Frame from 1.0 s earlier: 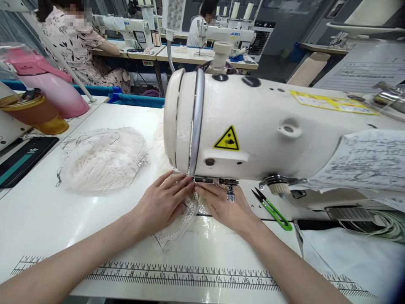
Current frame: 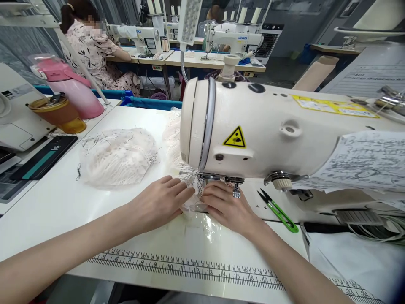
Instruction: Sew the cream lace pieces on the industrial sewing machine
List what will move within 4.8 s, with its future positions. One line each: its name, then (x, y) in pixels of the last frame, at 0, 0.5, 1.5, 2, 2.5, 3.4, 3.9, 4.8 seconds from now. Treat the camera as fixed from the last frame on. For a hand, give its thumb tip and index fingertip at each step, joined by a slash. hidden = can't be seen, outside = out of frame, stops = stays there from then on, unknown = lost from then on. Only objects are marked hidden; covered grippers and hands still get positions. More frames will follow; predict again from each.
left hand: (184, 199)/(190, 196) (185, 189)/(193, 194) (186, 199)/(201, 185) (192, 199)/(202, 186) (192, 197)/(203, 184) (182, 196)/(197, 185) (187, 197)/(196, 184) (191, 196)/(199, 184)
right hand: (207, 201)/(202, 203) (207, 195)/(199, 197) (207, 195)/(196, 197) (212, 196)/(201, 191) (212, 191)/(204, 187) (205, 195)/(196, 196) (207, 194)/(198, 194) (212, 189)/(204, 187)

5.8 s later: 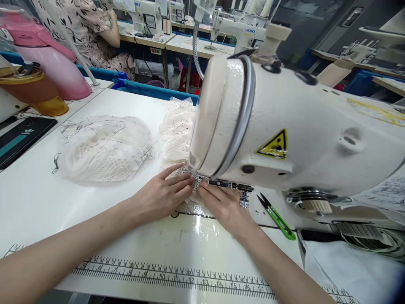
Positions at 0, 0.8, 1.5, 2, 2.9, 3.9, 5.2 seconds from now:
cream lace piece: (192, 189) (190, 188) (188, 193) (186, 192) (191, 192) (191, 187) (185, 176)
left hand: (187, 192)/(192, 193) (188, 205)/(194, 199) (178, 203)/(198, 188) (180, 203)/(198, 187) (186, 206)/(200, 185) (188, 196)/(192, 193) (190, 198)/(200, 185)
right hand: (207, 196)/(196, 190) (194, 212)/(188, 215) (193, 212)/(189, 215) (198, 208)/(191, 212) (206, 200)/(204, 200) (203, 200)/(196, 203) (208, 197)/(204, 185)

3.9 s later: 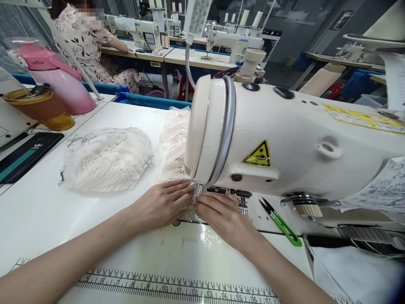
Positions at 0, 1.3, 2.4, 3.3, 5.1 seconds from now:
cream lace piece: (192, 194) (186, 183) (182, 177) (182, 175) (180, 180)
left hand: (188, 204)/(192, 200) (190, 206)/(200, 192) (191, 201)/(198, 194) (190, 202)/(196, 187) (140, 167)/(138, 167)
right hand: (203, 207)/(197, 210) (209, 204)/(204, 191) (204, 205)/(199, 192) (205, 203)/(204, 189) unknown

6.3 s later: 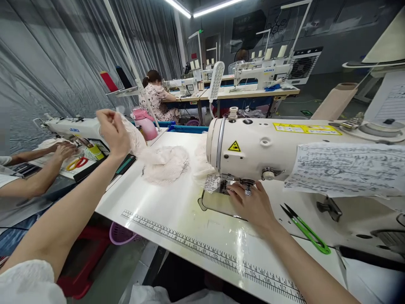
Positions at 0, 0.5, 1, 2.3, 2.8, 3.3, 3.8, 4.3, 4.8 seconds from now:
cream lace piece: (135, 142) (136, 140) (200, 220) (208, 221) (212, 212) (211, 210) (211, 211) (211, 201) (211, 195)
cream lace piece with dark threads: (159, 162) (157, 173) (161, 183) stops
left hand: (116, 115)/(115, 115) (122, 110)/(115, 111) (206, 180)/(203, 187) (221, 216)/(226, 201) (224, 204)/(225, 190) (225, 203)/(225, 190) (224, 204)/(226, 190) (217, 215)/(218, 212) (195, 208)/(201, 209)
right hand: (232, 189)/(228, 187) (234, 188)/(232, 187) (234, 188)/(231, 186) (240, 196)/(228, 195) (234, 202)/(226, 190) (234, 198)/(224, 188) (236, 202)/(228, 191) (236, 200)/(225, 204) (230, 210)/(223, 204)

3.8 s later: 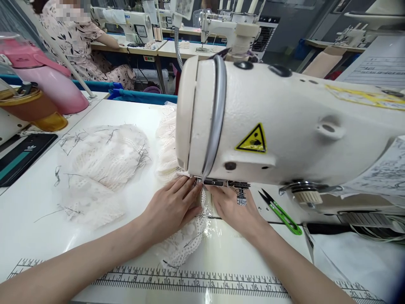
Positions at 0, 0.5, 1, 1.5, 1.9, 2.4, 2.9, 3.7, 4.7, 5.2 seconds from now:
cream lace piece: (185, 226) (186, 217) (185, 206) (188, 203) (186, 206) (189, 200) (190, 203) (192, 204) (192, 199) (188, 194)
left hand: (202, 207)/(202, 186) (196, 237)/(197, 228) (160, 239)/(172, 233) (192, 225)/(177, 233) (195, 238)/(184, 235) (186, 210)/(190, 219) (187, 213)/(198, 198) (187, 214)/(199, 191) (195, 212)/(204, 190) (182, 209)/(192, 200)
right hand: (215, 199)/(206, 186) (218, 202)/(204, 209) (211, 218)/(201, 209) (195, 230)/(200, 211) (217, 213)/(203, 209) (207, 217)/(202, 216) (204, 211)/(197, 214) (203, 213)/(197, 212) (211, 202)/(201, 199) (202, 205)/(192, 205)

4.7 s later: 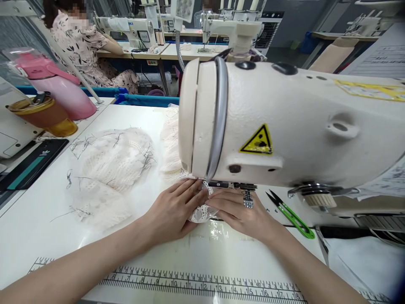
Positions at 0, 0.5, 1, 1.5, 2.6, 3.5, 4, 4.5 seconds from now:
cream lace piece: (197, 201) (194, 196) (193, 193) (196, 193) (196, 189) (193, 187) stops
left hand: (201, 214)/(209, 192) (187, 211)/(197, 202) (184, 204)/(198, 196) (182, 204)/(197, 192) (195, 202)/(205, 190) (190, 199)/(201, 193) (190, 200)/(200, 191) (195, 203)/(202, 188)
right hand: (216, 204)/(206, 201) (208, 207)/(197, 207) (208, 203)/(198, 203) (213, 199)/(200, 198) (217, 194)/(205, 188) (206, 201)/(198, 201) (209, 200)/(201, 203) (213, 197)/(207, 199)

